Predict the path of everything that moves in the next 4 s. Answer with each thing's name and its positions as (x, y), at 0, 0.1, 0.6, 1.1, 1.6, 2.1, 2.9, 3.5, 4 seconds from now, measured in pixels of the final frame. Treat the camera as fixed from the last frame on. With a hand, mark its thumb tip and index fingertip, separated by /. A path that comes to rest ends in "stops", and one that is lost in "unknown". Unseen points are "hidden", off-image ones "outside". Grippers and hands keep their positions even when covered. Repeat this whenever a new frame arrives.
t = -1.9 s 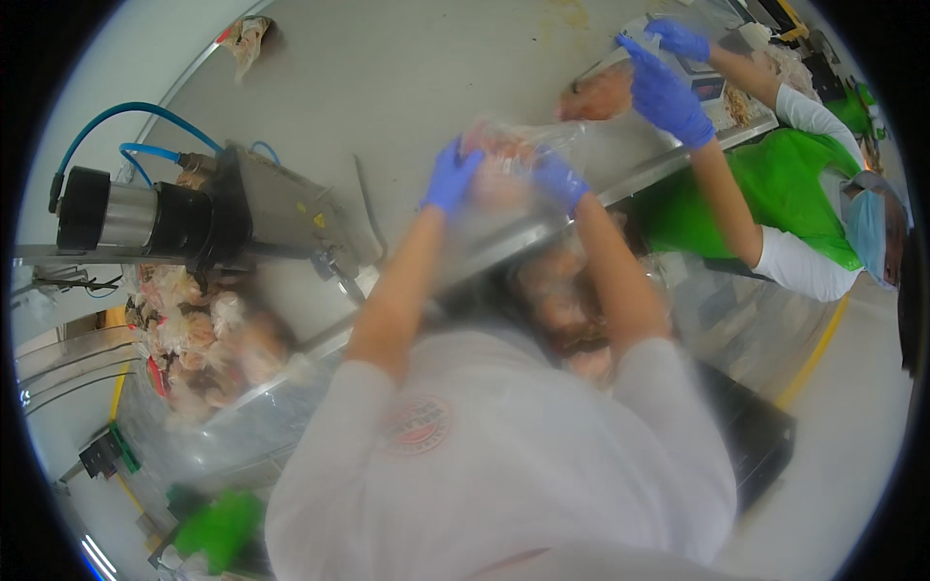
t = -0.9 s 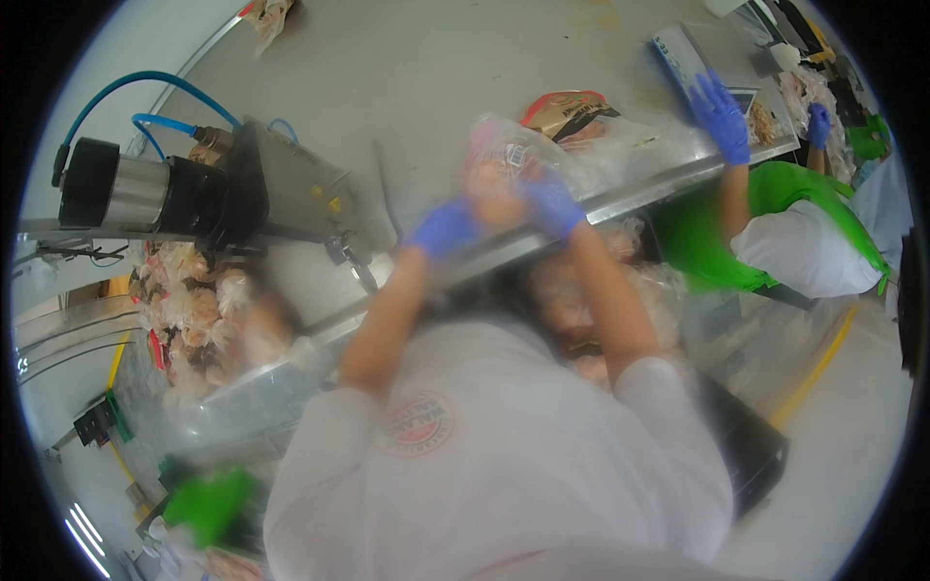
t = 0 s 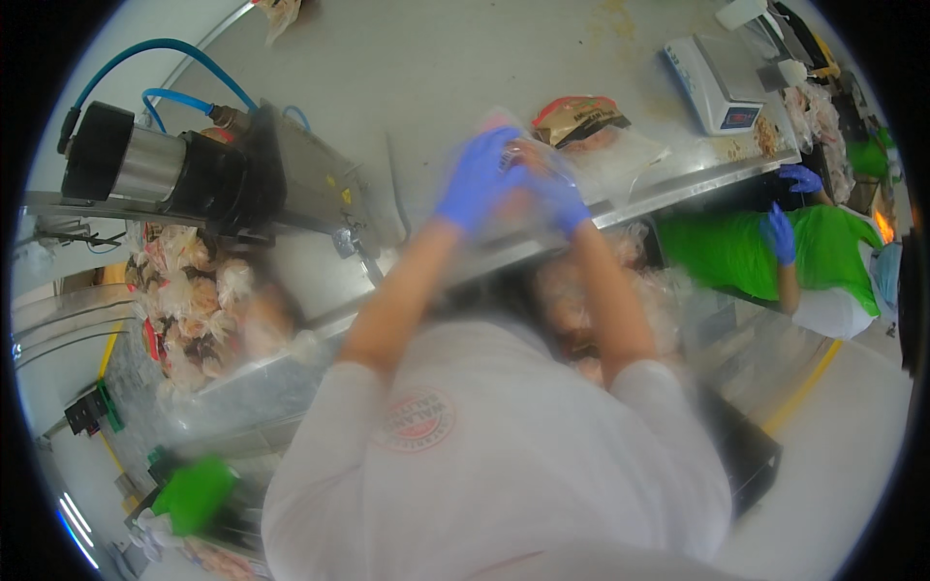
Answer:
bagged ham with red and gold label: (513, 174) (502, 160) (492, 163) (486, 173) (472, 179) (483, 171) (474, 187) (466, 202) (465, 203)
left hand: (523, 172)/(514, 135) (558, 157)/(557, 121) (525, 133)/(522, 132) (435, 135)/(430, 130) (479, 174)/(474, 159) (487, 163)/(473, 140) (457, 156)/(465, 155) (458, 172)/(471, 171) (448, 171)/(458, 167)
right hand: (524, 178)/(526, 162) (514, 177)/(515, 161) (513, 219)/(507, 206) (533, 189)/(545, 151) (479, 152)/(480, 138) (484, 172)/(487, 151) (487, 174)/(491, 160) (466, 196)/(467, 180) (465, 193)/(465, 177)

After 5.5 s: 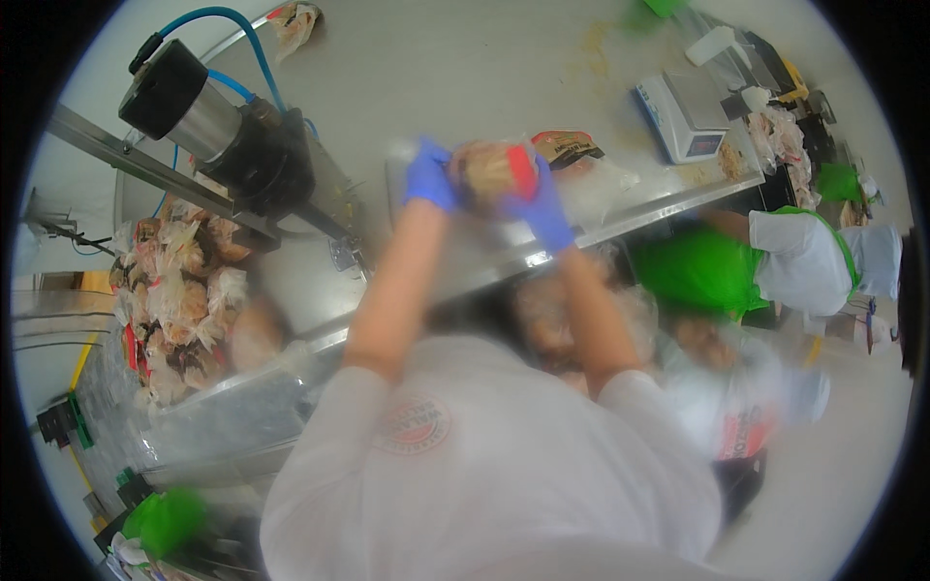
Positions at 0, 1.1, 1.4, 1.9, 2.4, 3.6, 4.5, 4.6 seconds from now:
bagged ham with red and gold label: (493, 176) (462, 220) (429, 248) (403, 228) (403, 237) hidden hidden hidden
bagged ham with red and gold label: (567, 153) (567, 153) (567, 153) (567, 153) (567, 153) (567, 153) (501, 205) (503, 203)
left hand: (424, 136)/(437, 153) (417, 203)/(421, 197) (376, 222)/(391, 227) (348, 232)/(350, 239) (346, 235)/(348, 243) (145, 328)/(140, 326) (497, 229)/(463, 177) (493, 228)/(466, 176)
right hand: (501, 197)/(527, 152) (482, 239)/(468, 182) (451, 207)/(424, 214) (416, 195)/(398, 206) (419, 205)/(398, 213) (590, 194)/(599, 203) (475, 146)/(486, 155) (468, 155)/(475, 158)

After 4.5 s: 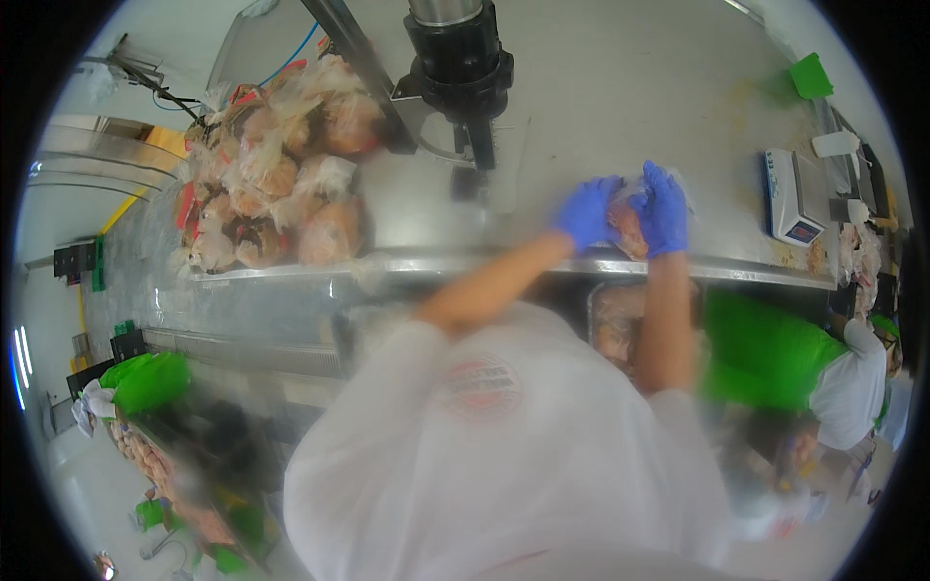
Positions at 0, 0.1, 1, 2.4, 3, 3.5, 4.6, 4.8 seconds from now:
bagged ham with red and gold label: (629, 222) (631, 222) (611, 214) (619, 195) (610, 167) hidden hidden hidden
left hand: (626, 242)/(617, 182) (621, 239)/(620, 182) (564, 203)/(560, 193) (624, 186)/(620, 176) (424, 301)/(415, 281) (356, 486)/(349, 489) (401, 572)/(398, 576) (373, 558)/(368, 561)
right hand: (650, 163)/(655, 176) (640, 167)/(644, 173) (641, 198)/(645, 184) (638, 193)/(646, 174) (665, 166)/(668, 158) (399, 248)/(389, 240) (426, 370)/(430, 369) (434, 380)/(437, 378)

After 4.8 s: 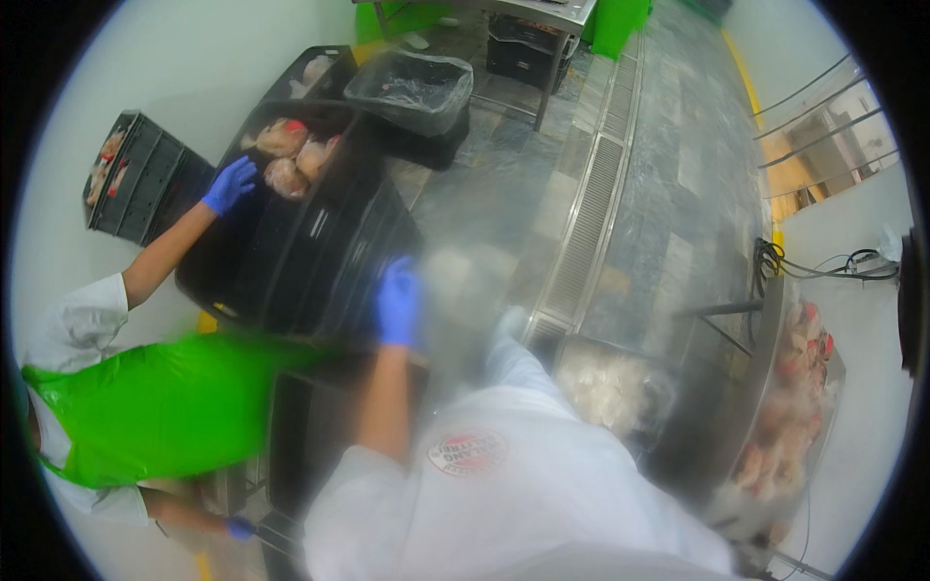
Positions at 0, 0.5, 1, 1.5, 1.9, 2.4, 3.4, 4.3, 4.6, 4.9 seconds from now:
left hand: (413, 278)/(406, 261) (436, 212)/(433, 209) (474, 143)/(472, 142) (666, 125)/(667, 123) (675, 151)/(673, 149) (741, 196)/(739, 196) (821, 419)/(826, 422) (826, 403)/(825, 409) (824, 402)/(821, 405) (820, 396)/(818, 400)
right hand: (604, 449)/(603, 451) (641, 294)/(641, 291) (657, 272)/(656, 279) (681, 290)/(677, 295) (761, 270)/(761, 277) (808, 300)/(808, 304) (819, 362)/(817, 366) (818, 406)/(817, 415) stops

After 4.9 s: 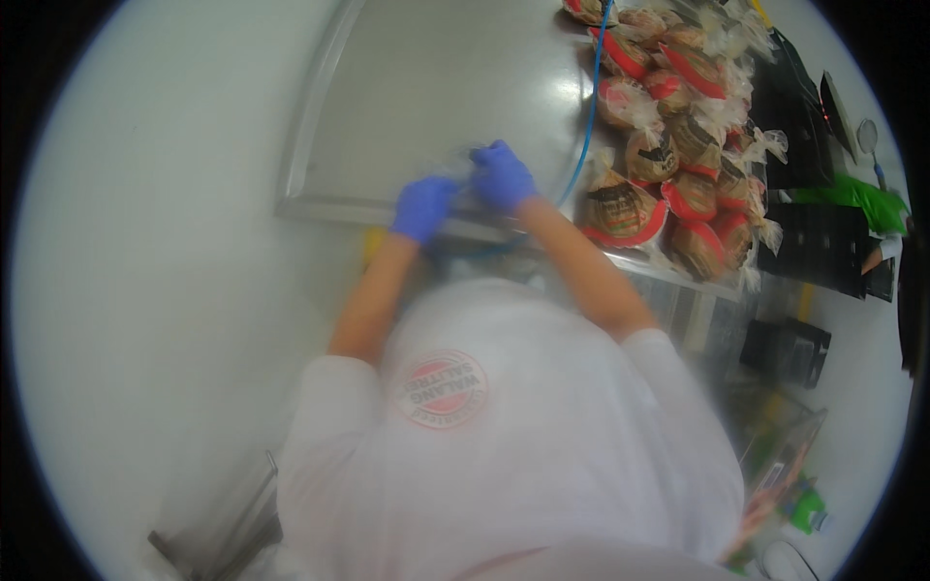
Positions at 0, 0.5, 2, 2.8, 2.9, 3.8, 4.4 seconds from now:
small clear plastic bag of clips: (452, 171) (471, 162) (454, 164) (497, 169) (501, 153) (741, 252) (809, 272)
bunch of metal clip strips: hidden (486, 155) (498, 149) (601, 136) (656, 176) (740, 442) (793, 413)
left hand: (449, 193)/(455, 183) (460, 168)/(444, 151) (438, 165)/(439, 161) (516, 177)/(505, 132) (506, 158)/(498, 145) (751, 225)/(758, 241) (803, 273)/(798, 271)
right hand: (474, 174)/(479, 161) (489, 138)/(487, 139) (488, 155)/(496, 152) (645, 112)/(626, 107) (697, 161)/(682, 153) (747, 446)/(748, 442) (800, 418)/(801, 414)

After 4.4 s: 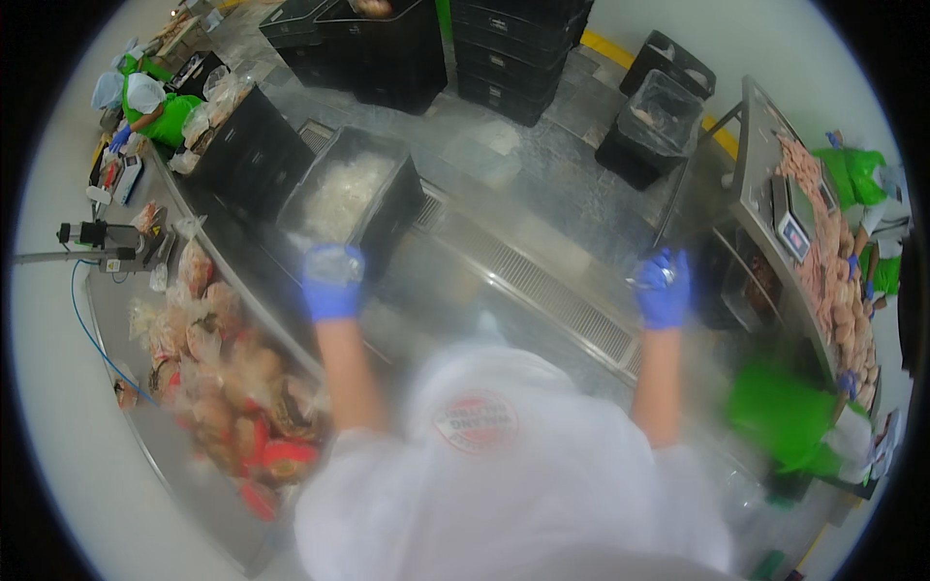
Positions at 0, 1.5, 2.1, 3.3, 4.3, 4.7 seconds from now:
small clear plastic bag of clips: (331, 266) (276, 98) (264, 129) (221, 163) hidden hidden
bunch of metal clip strips: (657, 275) outside (327, 3) (203, 124) hidden hidden
black sliding clip pusher: hidden hidden (120, 233) (120, 233) (127, 281) (79, 278)
left hand: (349, 257)/(345, 268) (281, 90)/(285, 97) (265, 123)/(273, 129) (219, 155)/(222, 159) (147, 287)/(140, 300) (97, 284)/(90, 296)
right hand: (681, 253)/(669, 255) outside outside (202, 125)/(205, 133) (160, 249)/(155, 256) (170, 249)/(160, 256)

